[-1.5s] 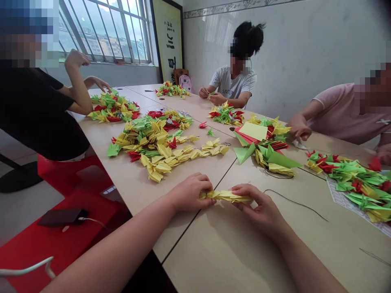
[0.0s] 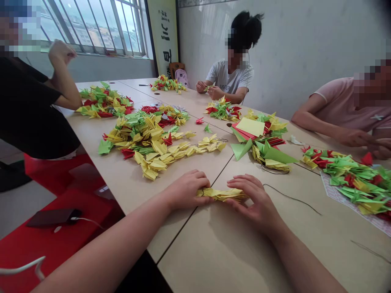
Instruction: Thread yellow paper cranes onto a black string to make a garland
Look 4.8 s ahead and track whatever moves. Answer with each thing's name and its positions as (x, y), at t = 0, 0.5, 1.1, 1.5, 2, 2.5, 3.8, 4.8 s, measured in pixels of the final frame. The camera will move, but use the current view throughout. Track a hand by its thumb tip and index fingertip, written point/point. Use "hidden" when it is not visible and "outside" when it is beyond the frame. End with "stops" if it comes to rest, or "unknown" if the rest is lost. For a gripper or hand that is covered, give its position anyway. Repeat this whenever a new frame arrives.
right hand: (229, 199)/(227, 187) (256, 184)/(247, 180) (253, 180)/(244, 184) (262, 179)/(246, 188) (263, 177)/(249, 190) (269, 176)/(251, 187) (267, 174)/(250, 185) (265, 174)/(250, 184)

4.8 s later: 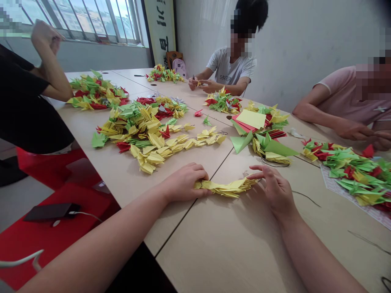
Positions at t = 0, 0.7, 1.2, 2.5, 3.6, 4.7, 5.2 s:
yellow paper crane garland on black string: (225, 189) (222, 187) (220, 187) (222, 186) (216, 186) stops
left hand: (212, 194)/(208, 185) (204, 202)/(203, 177) (196, 195)/(193, 177) (195, 177)/(198, 179) (190, 163)/(191, 163) (178, 172)/(179, 170) (178, 176)/(176, 178)
right hand: (265, 167)/(250, 177) (262, 168)/(248, 172) (260, 168)/(247, 170) (254, 170)/(243, 173) stops

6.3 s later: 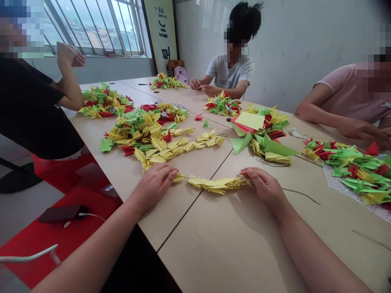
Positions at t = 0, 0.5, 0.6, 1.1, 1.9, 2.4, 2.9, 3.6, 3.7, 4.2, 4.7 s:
left hand: (176, 172)/(179, 174) (179, 177)/(181, 177) (179, 177)/(181, 177) (180, 178)/(181, 177) (181, 180)/(181, 177) (186, 186)/(187, 171) (174, 184)/(177, 176) (170, 186)/(171, 175) (167, 184)/(168, 175) (167, 181)/(166, 169) (165, 187)/(165, 173)

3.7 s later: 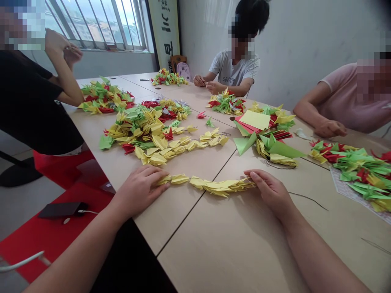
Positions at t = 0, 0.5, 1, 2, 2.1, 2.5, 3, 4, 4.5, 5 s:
yellow paper crane garland on black string: (214, 187) (214, 189) (213, 189) (215, 190) (212, 192) (213, 189) (218, 189) (213, 189) (207, 183) (213, 183)
left hand: (169, 185)/(170, 175) (168, 182)/(167, 168) (166, 188)/(166, 173) (178, 192)/(180, 175) (174, 190)/(174, 172) (170, 193)/(171, 182) (171, 192)/(172, 186) (185, 213)/(195, 188) (189, 200)/(187, 173) (203, 205)/(199, 178)
right hand: (252, 173)/(244, 173) (252, 174)/(243, 174) (251, 174)/(244, 175) (175, 209)/(182, 189) (169, 199)/(172, 198) (176, 193)/(175, 195) (183, 185)/(182, 187) (248, 157)/(239, 154) (254, 195)/(248, 191) (243, 195)/(243, 175)

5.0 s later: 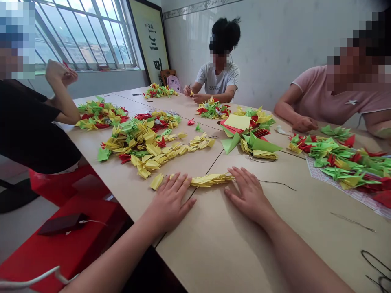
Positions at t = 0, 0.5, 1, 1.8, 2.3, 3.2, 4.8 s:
yellow paper crane garland on black string: (203, 181) (199, 182) (200, 182) (198, 180) (200, 181) (194, 178) (221, 185)
left hand: (195, 200)/(191, 178) (168, 192)/(165, 177) (176, 197)/(177, 177) (195, 195)/(192, 177) (195, 196)/(194, 178) (178, 193)/(176, 171) (180, 184)/(186, 179)

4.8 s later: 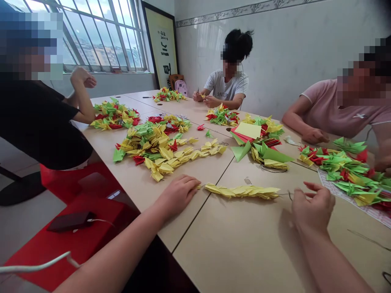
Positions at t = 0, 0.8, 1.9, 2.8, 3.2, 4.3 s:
left hand: (195, 189)/(199, 184) (195, 188)/(199, 183) (199, 193)/(197, 192) (203, 199)/(200, 194) stops

